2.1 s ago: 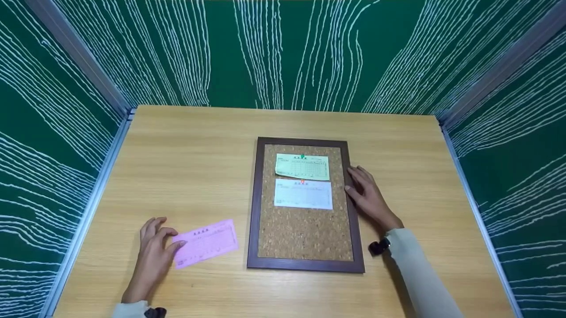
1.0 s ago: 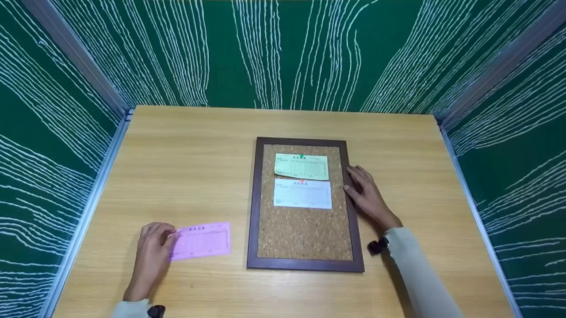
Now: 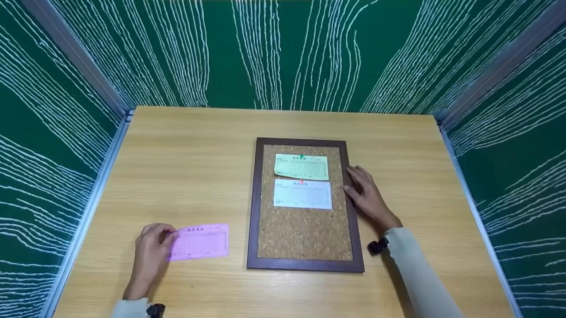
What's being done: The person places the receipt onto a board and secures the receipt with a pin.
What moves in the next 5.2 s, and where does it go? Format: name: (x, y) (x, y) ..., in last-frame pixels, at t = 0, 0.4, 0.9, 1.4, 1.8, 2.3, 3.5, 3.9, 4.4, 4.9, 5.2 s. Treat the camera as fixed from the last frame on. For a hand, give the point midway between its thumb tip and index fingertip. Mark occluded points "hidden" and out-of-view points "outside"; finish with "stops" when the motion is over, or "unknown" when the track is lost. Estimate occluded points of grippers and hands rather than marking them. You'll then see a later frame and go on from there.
pink paper receipt: (199, 241) (198, 239) (200, 234) (201, 229) (204, 225) (207, 218) (216, 212) (223, 211) (228, 210) stops
left hand: (187, 230) (187, 228) (188, 221) (189, 217) (191, 214) (194, 209) (203, 201) (209, 201) (216, 199) stops

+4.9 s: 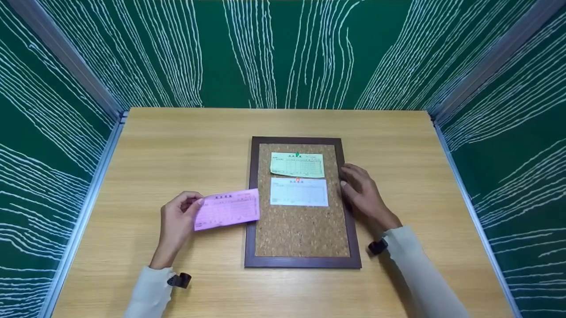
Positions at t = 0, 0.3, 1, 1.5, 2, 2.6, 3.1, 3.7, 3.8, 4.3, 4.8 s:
pink paper receipt: (227, 208) (228, 209) (234, 206) (241, 205) (249, 204) (262, 205) (267, 204) (276, 202) (278, 202) (286, 201) (293, 204)
left hand: (215, 197) (216, 197) (221, 195) (229, 193) (237, 192) (250, 192) (257, 190) (264, 189) (266, 188) (272, 189) (278, 191)
right hand: (353, 173) (347, 179) (336, 189) (324, 195) (317, 201) (307, 208) (306, 207) (314, 207) (317, 207) (326, 207) (333, 208)

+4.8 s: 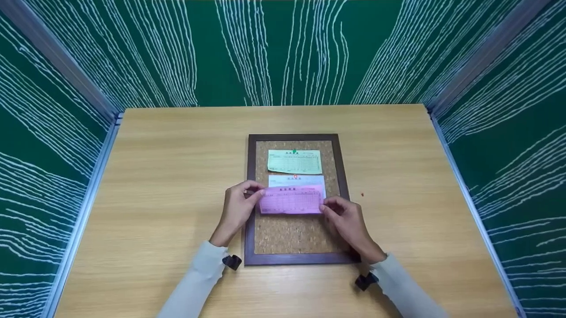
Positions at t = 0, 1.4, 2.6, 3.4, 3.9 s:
pink paper receipt: (291, 201) (300, 214) (298, 218) stops
left hand: (276, 188) (287, 200) (287, 203) stops
right hand: (332, 204) (341, 219) (339, 225) stops

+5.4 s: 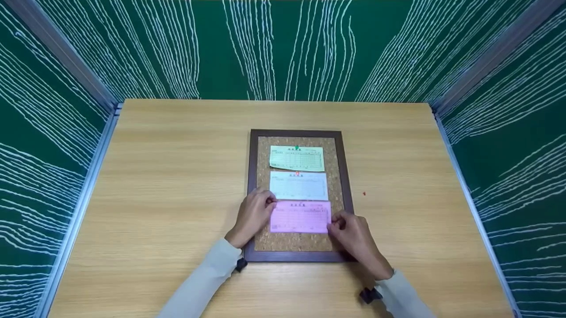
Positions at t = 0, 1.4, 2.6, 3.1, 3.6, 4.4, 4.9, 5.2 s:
left hand: (287, 201) (287, 202) (288, 201) (287, 201) (287, 200) (291, 209) (289, 210) (289, 213)
right hand: (342, 224) (342, 222) (348, 215) (354, 205) (361, 198) (368, 190) (373, 188) (375, 188)

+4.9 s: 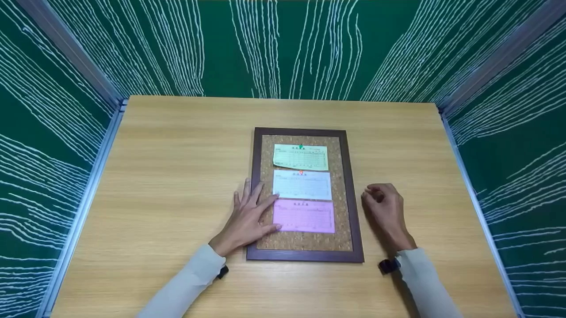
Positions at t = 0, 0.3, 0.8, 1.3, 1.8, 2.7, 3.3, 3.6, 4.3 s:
red push pin: hidden hidden (369, 192) (370, 193) (370, 194) (364, 195) (354, 193) (346, 196) (325, 199)
right hand: (377, 189) (379, 188) (380, 190) (381, 191) (383, 193) (378, 193) (366, 193) (357, 194) (337, 198)

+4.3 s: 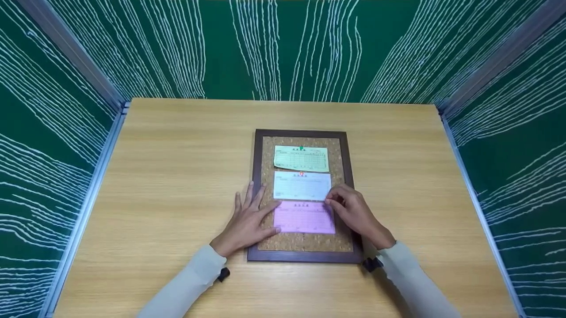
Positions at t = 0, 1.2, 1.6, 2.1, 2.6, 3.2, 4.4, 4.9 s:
red push pin: (325, 201) (310, 205) (305, 204) stops
right hand: (337, 199) (320, 204) (316, 204) stops

